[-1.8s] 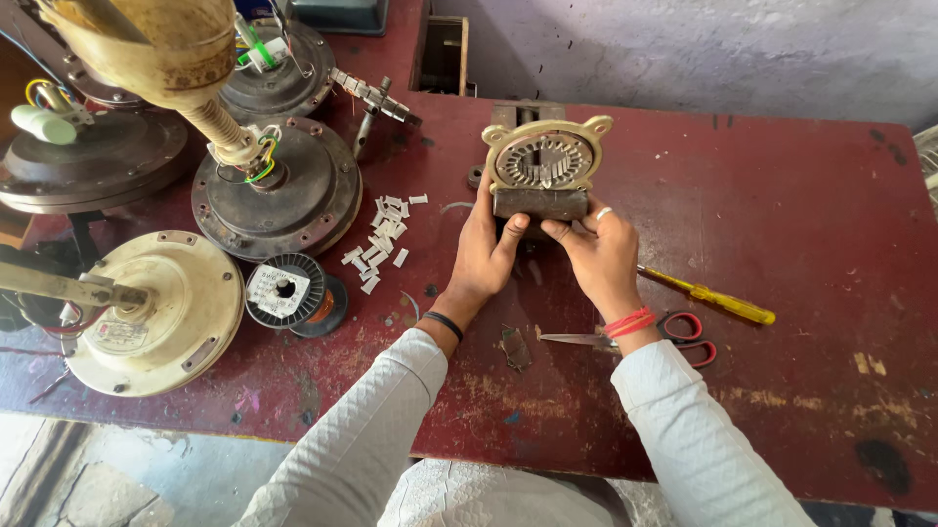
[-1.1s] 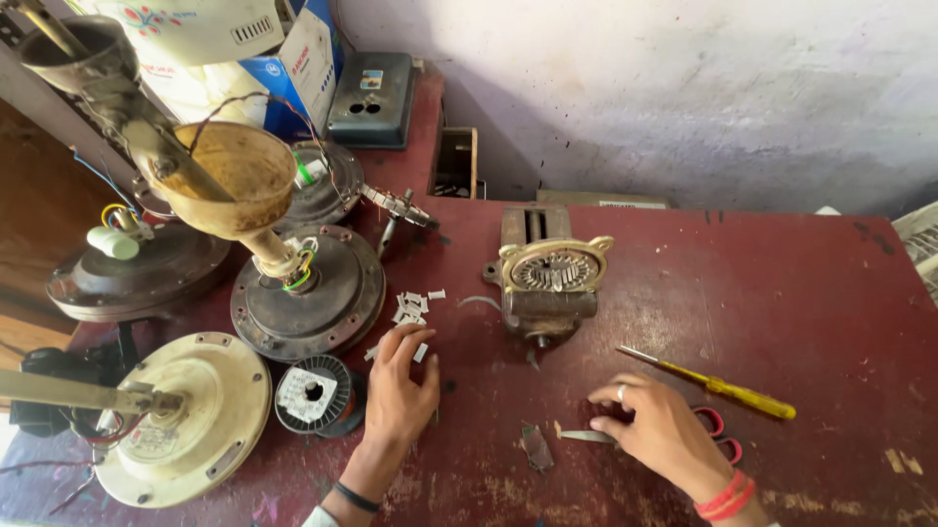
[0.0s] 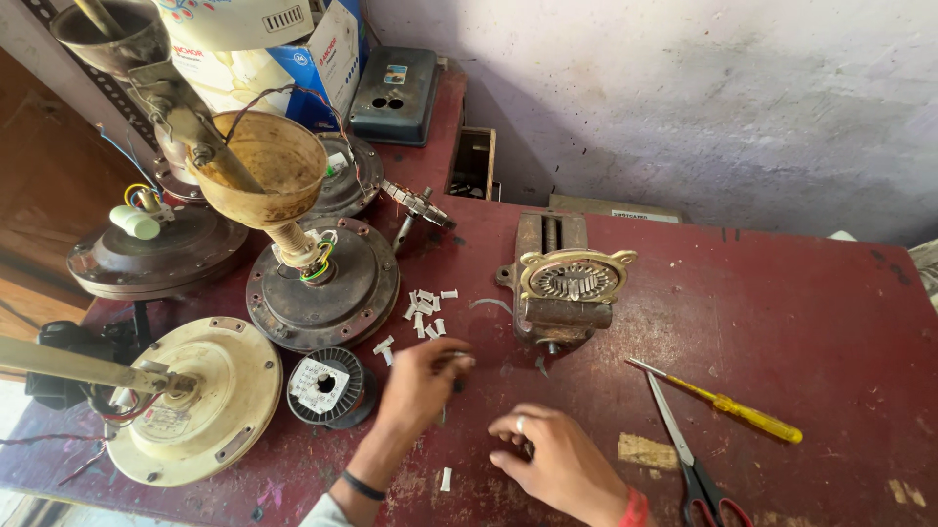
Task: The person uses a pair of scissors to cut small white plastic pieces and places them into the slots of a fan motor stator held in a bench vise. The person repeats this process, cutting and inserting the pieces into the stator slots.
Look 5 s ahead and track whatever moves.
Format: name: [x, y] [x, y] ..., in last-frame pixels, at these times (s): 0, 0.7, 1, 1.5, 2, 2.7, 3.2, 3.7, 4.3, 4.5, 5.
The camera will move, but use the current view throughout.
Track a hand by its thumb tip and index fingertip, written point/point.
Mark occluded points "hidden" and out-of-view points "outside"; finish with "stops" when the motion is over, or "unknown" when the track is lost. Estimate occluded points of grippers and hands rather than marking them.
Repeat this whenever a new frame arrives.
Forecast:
scissors with red and black handles: [686, 460] [686, 460] [686, 460] [686, 460] [686, 460] [686, 460] [686, 460] [660, 429] [590, 390] stops
small white plastic insulation piece: [463, 360] [503, 378] [511, 380] [509, 374] [499, 374] [505, 374] [487, 373] stops
small dark flat scrap: [541, 451] [541, 451] [541, 451] [541, 451] [541, 451] [551, 453] [568, 474] stops
left hand: [466, 363]/[471, 350] [500, 379]/[504, 360] [499, 379]/[506, 365] [502, 374]/[505, 363] [487, 377]/[488, 365] [490, 356]/[496, 353] [475, 374]/[486, 364] [476, 374]/[476, 363] [476, 372]/[463, 354] [482, 369]/[465, 345] [495, 359]/[470, 362]
right hand: [499, 454]/[497, 430] [507, 390]/[508, 369] [513, 384]/[510, 371] [518, 380]/[511, 369] [508, 378]/[519, 358] [531, 464]/[537, 448] [672, 368]/[672, 355] [639, 400]/[643, 387] [514, 384]/[506, 371] [516, 382]/[508, 372] [519, 378]/[515, 374]

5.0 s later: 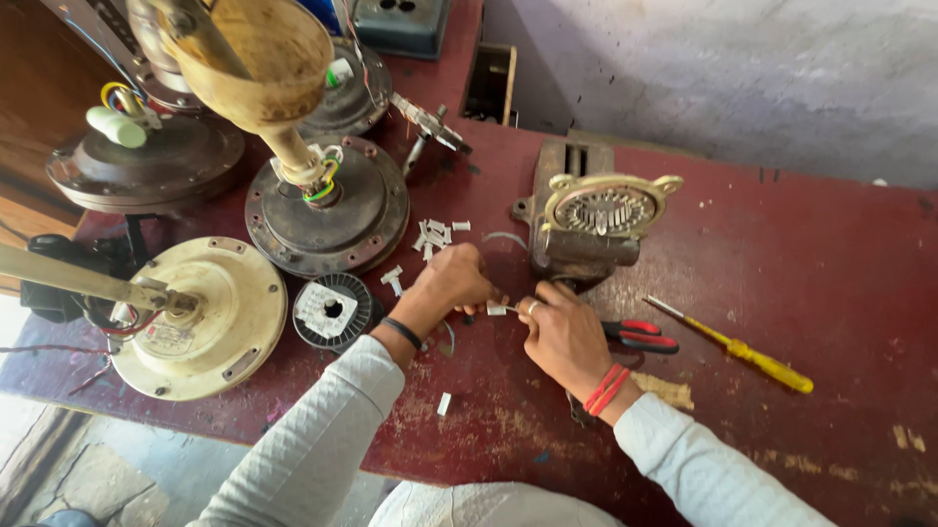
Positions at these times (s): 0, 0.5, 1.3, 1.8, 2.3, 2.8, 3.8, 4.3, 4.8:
scissors with red and black handles: [608, 331] [613, 333] [616, 339] [609, 334] [612, 347] [640, 356] [630, 347] [622, 341] [617, 343]
small white plastic insulation piece: [495, 309] [501, 311] [503, 308] [503, 310] [501, 312] [512, 299] stops
left hand: [506, 300]/[479, 302] [503, 294]/[485, 272] [502, 289]/[488, 271] [498, 286]/[489, 270] [508, 298]/[491, 274] [510, 314]/[509, 287] [498, 345]/[509, 304] stops
right hand: [530, 319]/[526, 315] [538, 319]/[532, 318] [538, 323]/[538, 324] [538, 325]/[533, 320] [536, 332]/[534, 324] [556, 319]/[560, 314] [544, 312]/[546, 305] [534, 312]/[538, 310] [533, 309]/[535, 304]

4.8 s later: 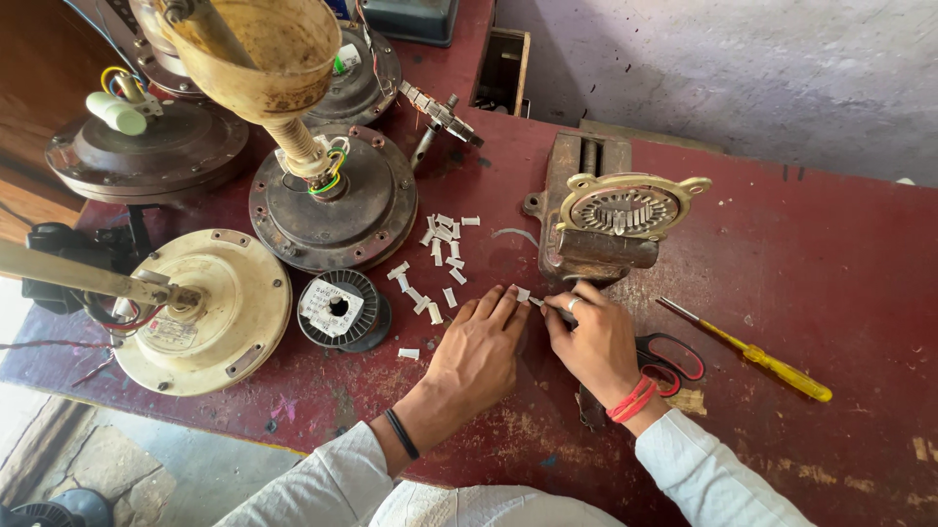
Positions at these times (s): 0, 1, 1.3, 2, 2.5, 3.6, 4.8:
scissors with red and black handles: [635, 348] [627, 346] [622, 349] [625, 349] [617, 353] [623, 367] [622, 337]
small white plastic insulation piece: [522, 294] [518, 298] [521, 299] [517, 297] [518, 296] [508, 311] [509, 314]
left hand: [506, 346]/[519, 297] [494, 349]/[511, 298] [501, 354]/[511, 303] [501, 355]/[515, 299] [495, 358]/[509, 305] [495, 322]/[503, 295] [507, 308]/[496, 289]

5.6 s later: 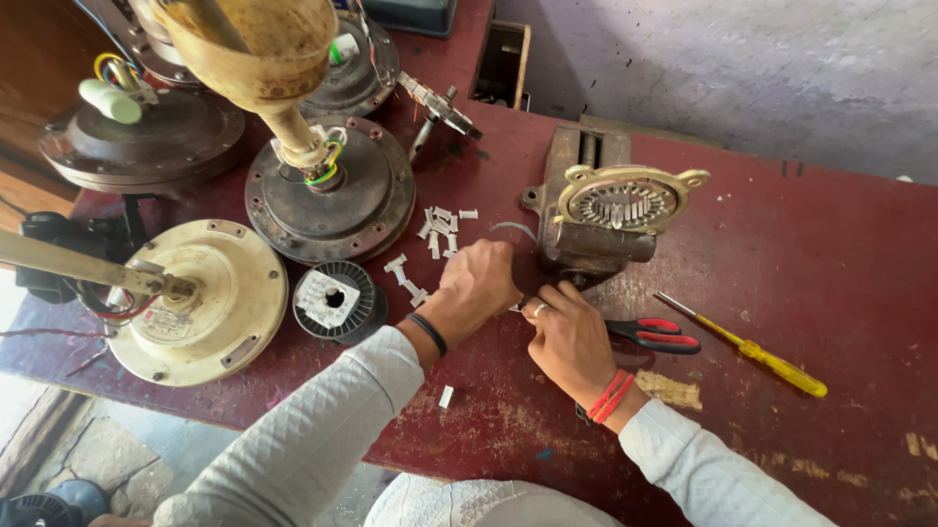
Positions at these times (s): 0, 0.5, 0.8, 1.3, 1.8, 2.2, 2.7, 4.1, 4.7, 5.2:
scissors with red and black handles: [614, 328] [612, 318] [612, 326] [634, 340] [627, 338] [614, 334] [614, 328] [607, 330] [608, 339] [623, 352]
left hand: [508, 285]/[497, 275] [518, 289]/[496, 267] [513, 287]/[499, 272] [515, 287]/[514, 281] [497, 307]/[501, 297] [500, 309]/[499, 295] [511, 308]/[480, 264] [511, 301]/[483, 251] [508, 313]/[480, 259] [503, 316]/[498, 296]
right hand: [546, 325]/[536, 315] [546, 315]/[537, 308] [546, 321]/[536, 314] [551, 322]/[548, 316] [540, 313]/[538, 307] [533, 316]/[534, 311] [531, 309]/[531, 310] [533, 302]/[536, 300] [532, 310]/[532, 310] [542, 315]/[538, 301]

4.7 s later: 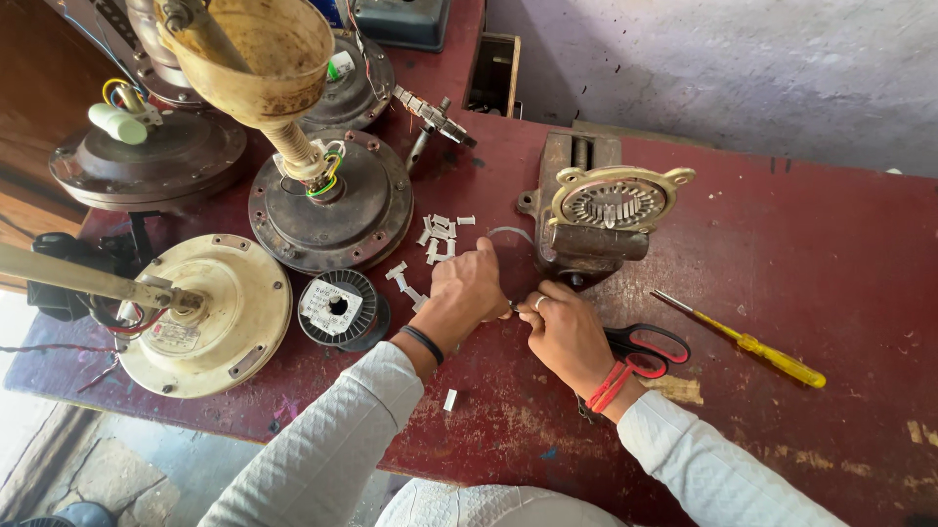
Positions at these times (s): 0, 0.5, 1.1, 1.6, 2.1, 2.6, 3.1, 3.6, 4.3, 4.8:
scissors with red and black handles: [608, 337] [621, 349] [605, 311] [598, 313] [597, 323] [598, 326] [683, 366] [712, 373] stops
small white plastic insulation piece: [511, 306] [512, 309] [506, 321] [499, 312] [500, 313] [499, 314] [503, 310] [509, 308] [588, 275] [593, 278]
left hand: [508, 314]/[479, 262] [504, 318]/[498, 298] [486, 315]/[508, 308] [499, 298]/[497, 284] [492, 290]/[488, 276] [491, 285]/[490, 274] [507, 291]/[497, 282] [505, 303]/[507, 298] [581, 268]/[586, 264] [587, 282]/[595, 267]
right hand: [532, 311]/[532, 311] [542, 315]/[538, 302] [541, 324]/[527, 312] [531, 322]/[518, 308] [533, 323]/[516, 303] [535, 321]/[517, 307] [611, 320]/[604, 311] [608, 328]/[616, 305] [601, 289]/[596, 255] [605, 285]/[605, 266]

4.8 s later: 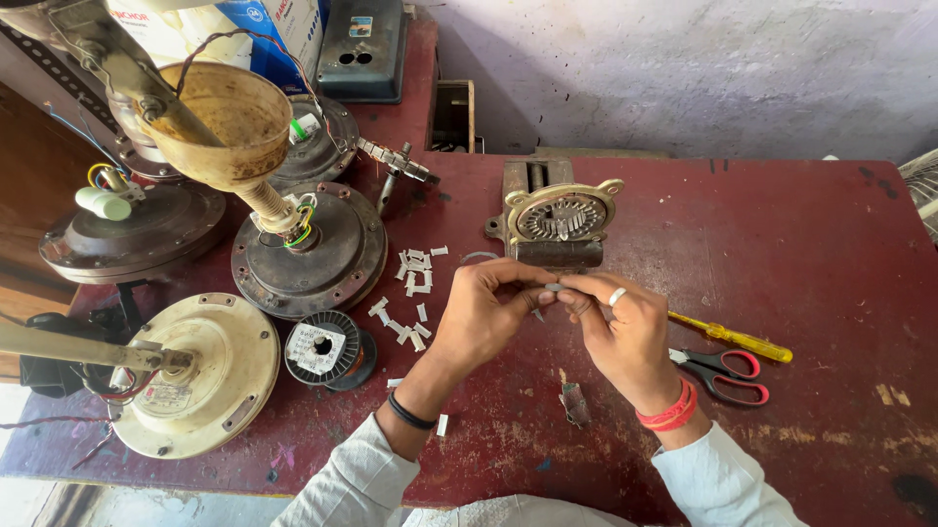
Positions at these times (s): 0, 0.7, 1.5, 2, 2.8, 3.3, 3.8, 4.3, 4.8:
small white plastic insulation piece: [553, 287] [570, 255] [559, 238] stops
left hand: [548, 291]/[554, 277] [533, 262]/[506, 225] [550, 236]/[515, 231] [546, 233]/[517, 223] [548, 250]/[517, 218] stops
right hand: [565, 292]/[562, 274] [575, 263]/[576, 255] [556, 249]/[564, 246] [561, 262]/[558, 234] [566, 251]/[574, 245] stops

